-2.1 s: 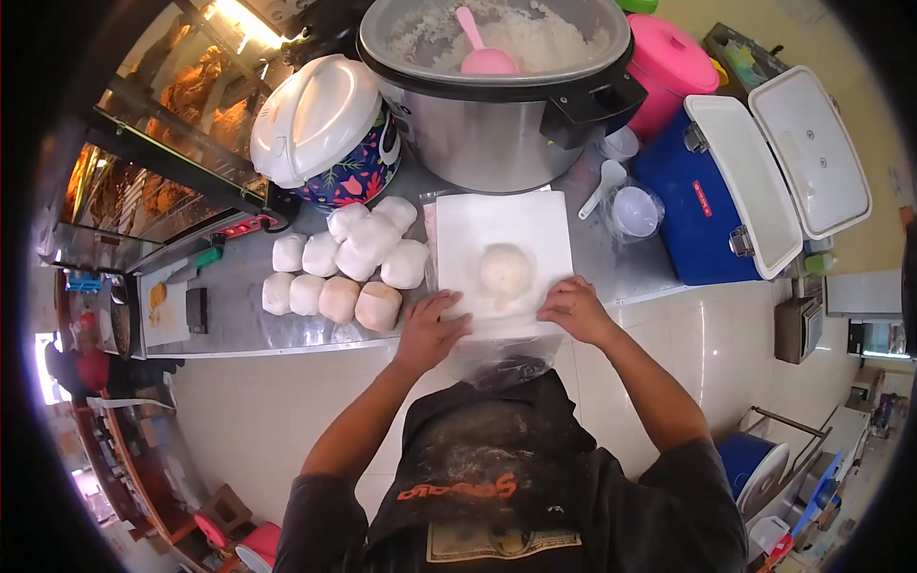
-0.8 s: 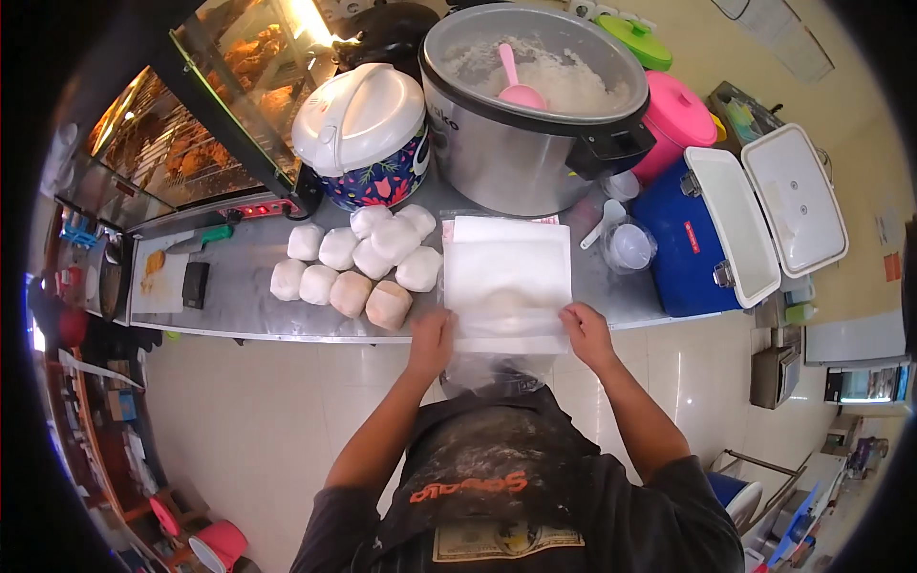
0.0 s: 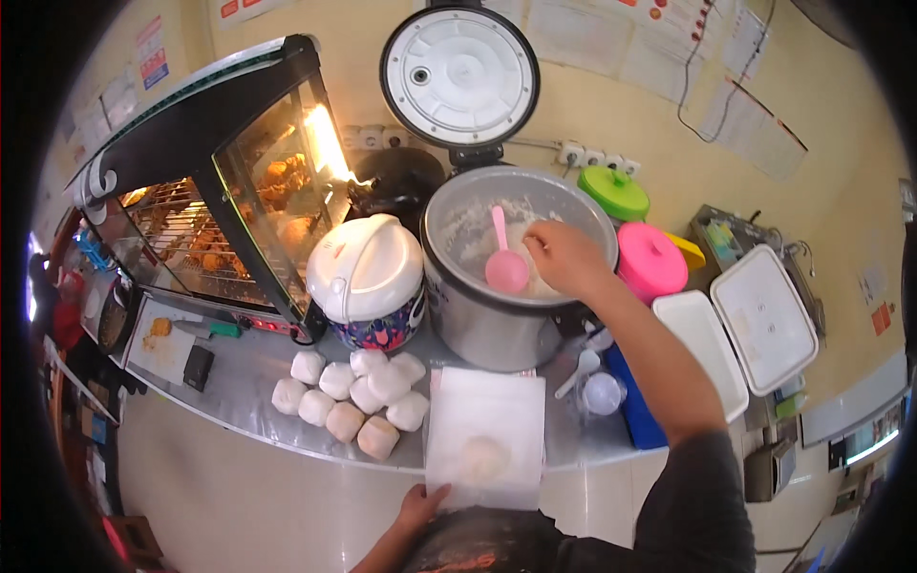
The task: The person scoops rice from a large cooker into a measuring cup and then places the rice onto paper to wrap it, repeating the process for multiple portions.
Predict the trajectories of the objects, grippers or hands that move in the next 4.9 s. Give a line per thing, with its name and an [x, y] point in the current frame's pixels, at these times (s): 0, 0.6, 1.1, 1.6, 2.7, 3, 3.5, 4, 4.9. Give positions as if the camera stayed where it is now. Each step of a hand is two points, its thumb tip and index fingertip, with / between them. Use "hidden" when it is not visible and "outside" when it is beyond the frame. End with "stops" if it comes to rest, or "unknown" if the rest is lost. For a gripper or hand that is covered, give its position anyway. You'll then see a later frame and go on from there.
pink measuring cup: [506, 266] [521, 278] [540, 444] [522, 450] [545, 430] [557, 441] [566, 427] [560, 431] [618, 458]
white wrapping paper sheet: [486, 437] [485, 434] [492, 435] [481, 424] [424, 407] [411, 445] [355, 410] [337, 387] [337, 387]
paper-wrapped rice portion: hidden hidden hidden hidden [475, 429] [475, 429] [475, 429] [482, 425] [507, 433]
left hand: [442, 487]/[437, 495] [446, 497]/[430, 486] [454, 478]/[449, 471] [484, 449]/[489, 438] [430, 450]/[425, 446] [421, 461]/[408, 449] [334, 431]/[326, 430] [453, 414]/[430, 396] [454, 474]/[468, 468]
right hand: [534, 253]/[531, 248] [527, 243]/[531, 241] [571, 463]/[575, 447] [521, 476]/[522, 473] [550, 460]/[544, 460] [562, 468]/[555, 468] [570, 452]/[565, 459] [567, 457]/[563, 464] [612, 485]/[607, 490]

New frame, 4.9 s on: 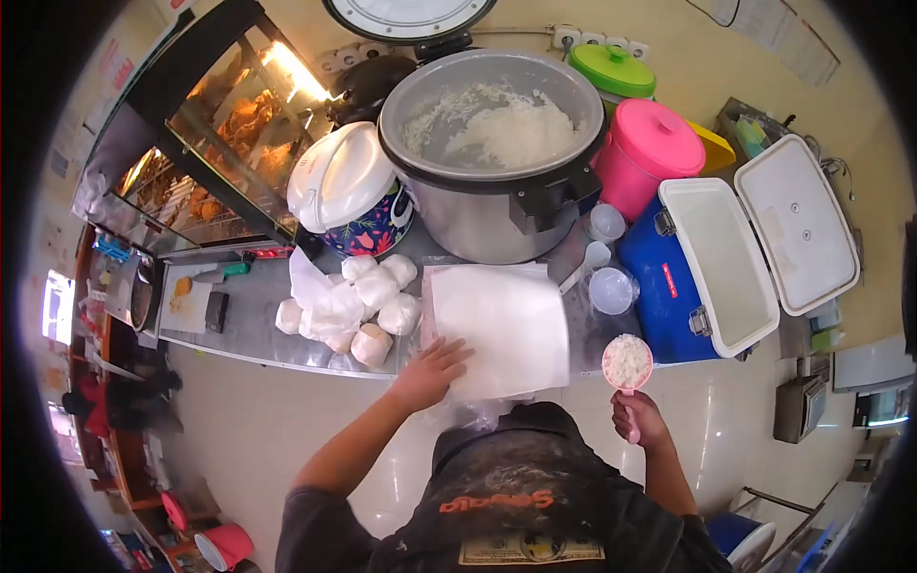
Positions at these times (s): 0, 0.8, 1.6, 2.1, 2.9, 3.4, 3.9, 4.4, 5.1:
pink measuring cup: [628, 365] [496, 328] [607, 263] stops
left hand: [445, 379]/[457, 372] [464, 390]/[471, 374] [463, 368]/[460, 359] [445, 346]/[445, 353] [508, 397]/[495, 360] [490, 378]/[470, 351] [470, 370]/[470, 363] [472, 340]/[470, 331] [493, 325]/[487, 334]
right hand: [620, 398]/[615, 403] [533, 354]/[537, 323] [533, 370]/[533, 353] [542, 344]/[545, 344] [498, 319]/[494, 300] [510, 373]/[506, 362] [526, 371]/[525, 362] [521, 345]/[522, 332] [507, 355]/[511, 338]

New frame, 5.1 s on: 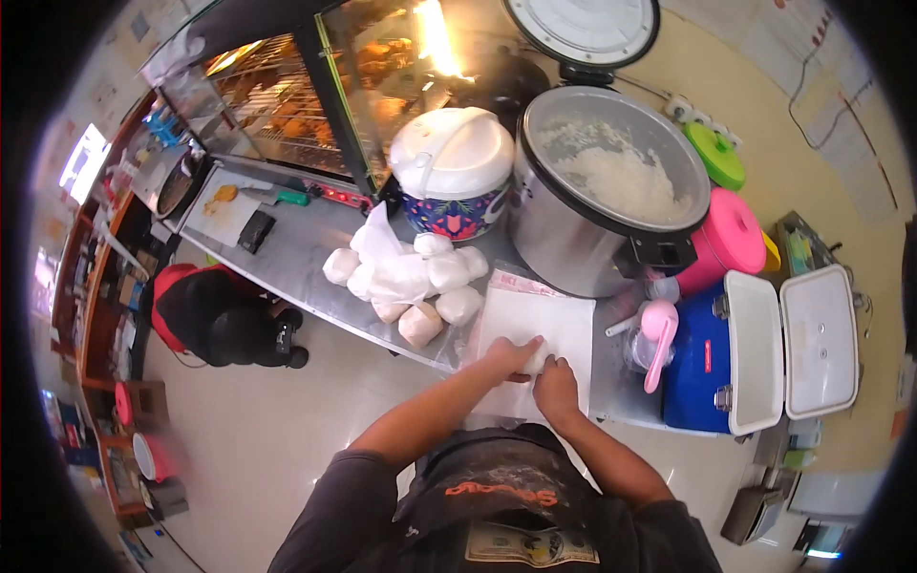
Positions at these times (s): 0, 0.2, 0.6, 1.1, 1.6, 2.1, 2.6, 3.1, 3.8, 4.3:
pink measuring cup: [659, 324] [659, 324] [659, 324] [659, 324] [659, 324] [659, 324] [659, 324] [659, 324] [659, 324] [729, 255]
white wrapping paper sheet: [388, 262] [388, 262] [388, 263] [582, 351] [653, 381] [618, 401] [677, 444] [760, 309] hidden hidden
paper-wrapped rice portion: [534, 357] [515, 353] [404, 382] [391, 274] [401, 265] stops
left hand: [540, 345]/[527, 351] [517, 353]/[512, 345] [407, 387]/[409, 370] [392, 271]/[377, 263] [438, 308]/[420, 282] [615, 383]/[631, 396] [639, 394]/[604, 409] [493, 445]/[458, 445] [512, 376]/[502, 345] [540, 341]/[519, 297]
right hand: [541, 377]/[548, 362] [526, 370]/[527, 351] [410, 312]/[406, 293] [595, 362]/[596, 351] [635, 379]/[645, 370] [608, 428]/[634, 410] [693, 443]/[689, 436] [763, 335]/[754, 326] [681, 415]/[682, 397] [725, 294]/[744, 265]

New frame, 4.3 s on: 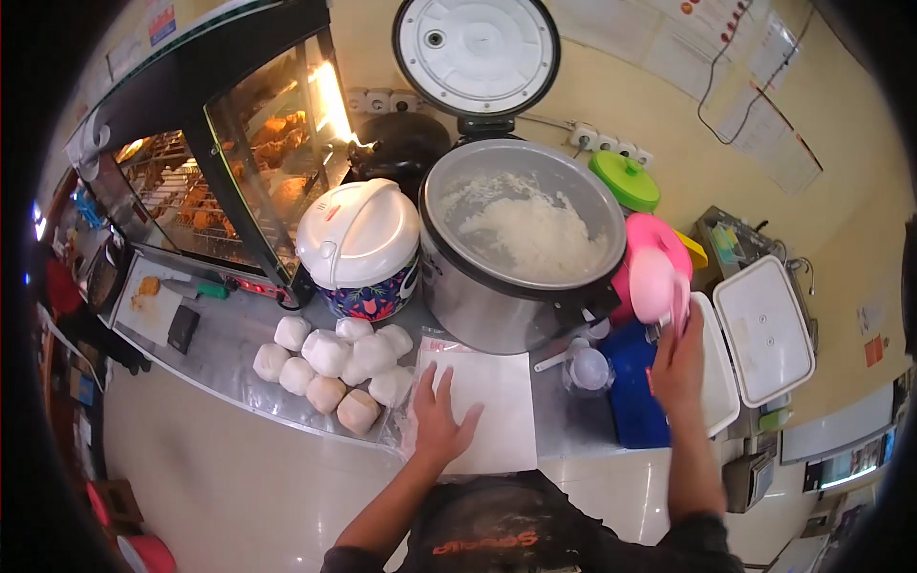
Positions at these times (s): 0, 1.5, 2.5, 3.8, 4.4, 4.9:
pink measuring cup: [656, 286] [509, 275] [470, 403] [499, 286] [473, 250] [520, 288]
left hand: [480, 406]/[449, 368] [509, 349]/[447, 301] [449, 465]/[441, 440] [524, 344]/[460, 296] [505, 346]/[461, 294] [515, 345]/[471, 291]
right hand: [658, 325]/[674, 292] [548, 268]/[539, 266] [499, 427]/[498, 391] [526, 288]/[511, 285] [491, 261]/[489, 261] [556, 287]/[543, 283]

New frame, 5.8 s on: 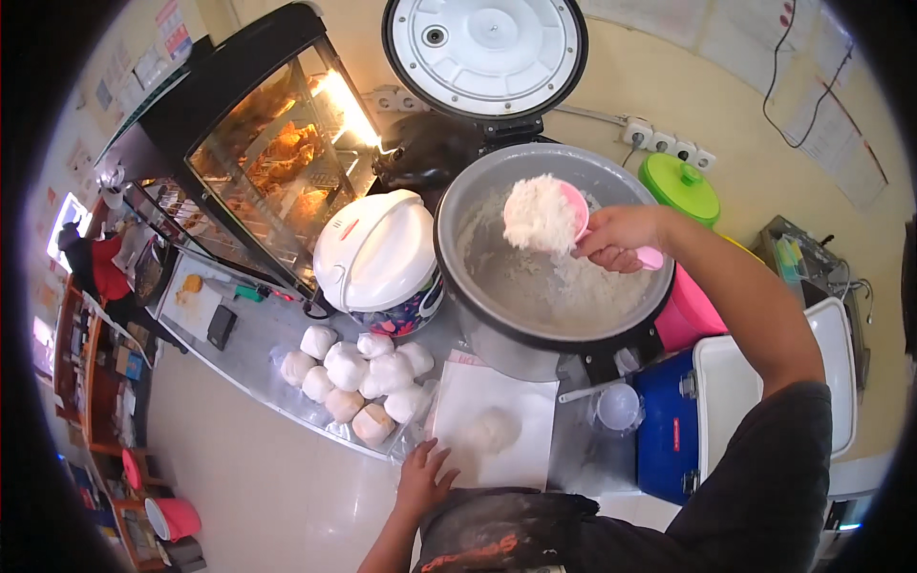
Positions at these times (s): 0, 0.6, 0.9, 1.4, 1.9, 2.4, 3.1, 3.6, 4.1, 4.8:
pink measuring cup: [549, 218] [541, 277] [525, 270] stops
left hand: [454, 470]/[446, 449] [452, 474]/[455, 460] [453, 471]/[454, 459] [449, 470]/[452, 459] [459, 455]/[460, 447] [449, 436]/[449, 438] [485, 497]/[490, 468] [485, 494]/[487, 462] [486, 470]/[481, 438] [473, 434]/[476, 429]
right hand: [572, 255]/[589, 256] [550, 284]/[547, 264] [516, 433]/[517, 420] [512, 471]/[515, 469] [527, 472]/[528, 461] [532, 462]/[536, 464] [514, 421]/[514, 397] [502, 434]/[505, 429] [505, 484]/[502, 462] [518, 460]/[531, 449]

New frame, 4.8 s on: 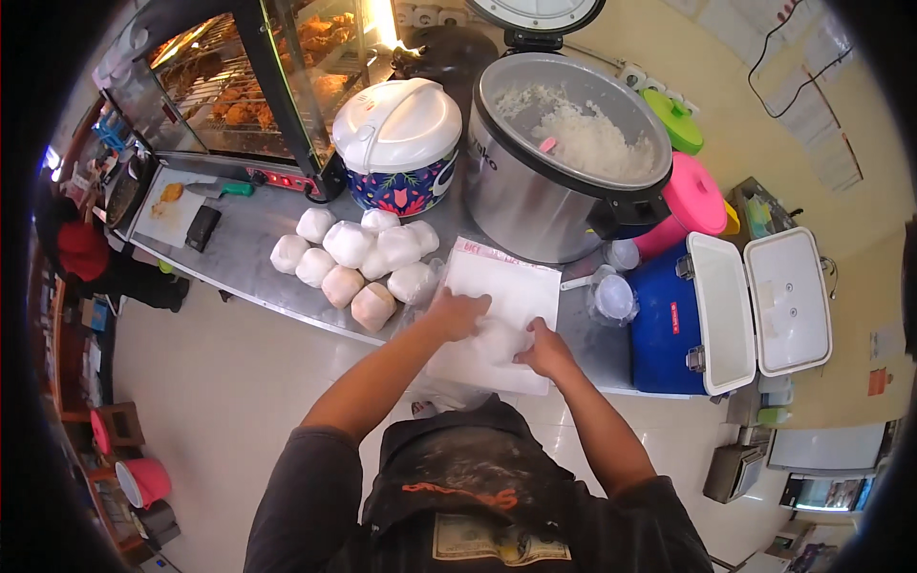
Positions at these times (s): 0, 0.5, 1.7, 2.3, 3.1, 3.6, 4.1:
pink measuring cup: [547, 145] [547, 145] [547, 145] [547, 145] [510, 147] [505, 189] [588, 188]
paper-wrapped rice portion: [499, 340] [497, 342] [584, 309] [728, 329] hidden hidden hidden
left hand: [473, 325]/[477, 320] [476, 359]/[473, 345] [532, 313]/[533, 296] [561, 332]/[563, 306] [482, 362]/[471, 338] [484, 358]/[474, 335] [460, 367]/[457, 333]
right hand: [518, 355]/[529, 344] [516, 361]/[519, 350] [534, 313]/[540, 292] [691, 319]/[691, 326] [577, 139]/[569, 137] [545, 169]/[536, 164] [625, 211]/[617, 218]

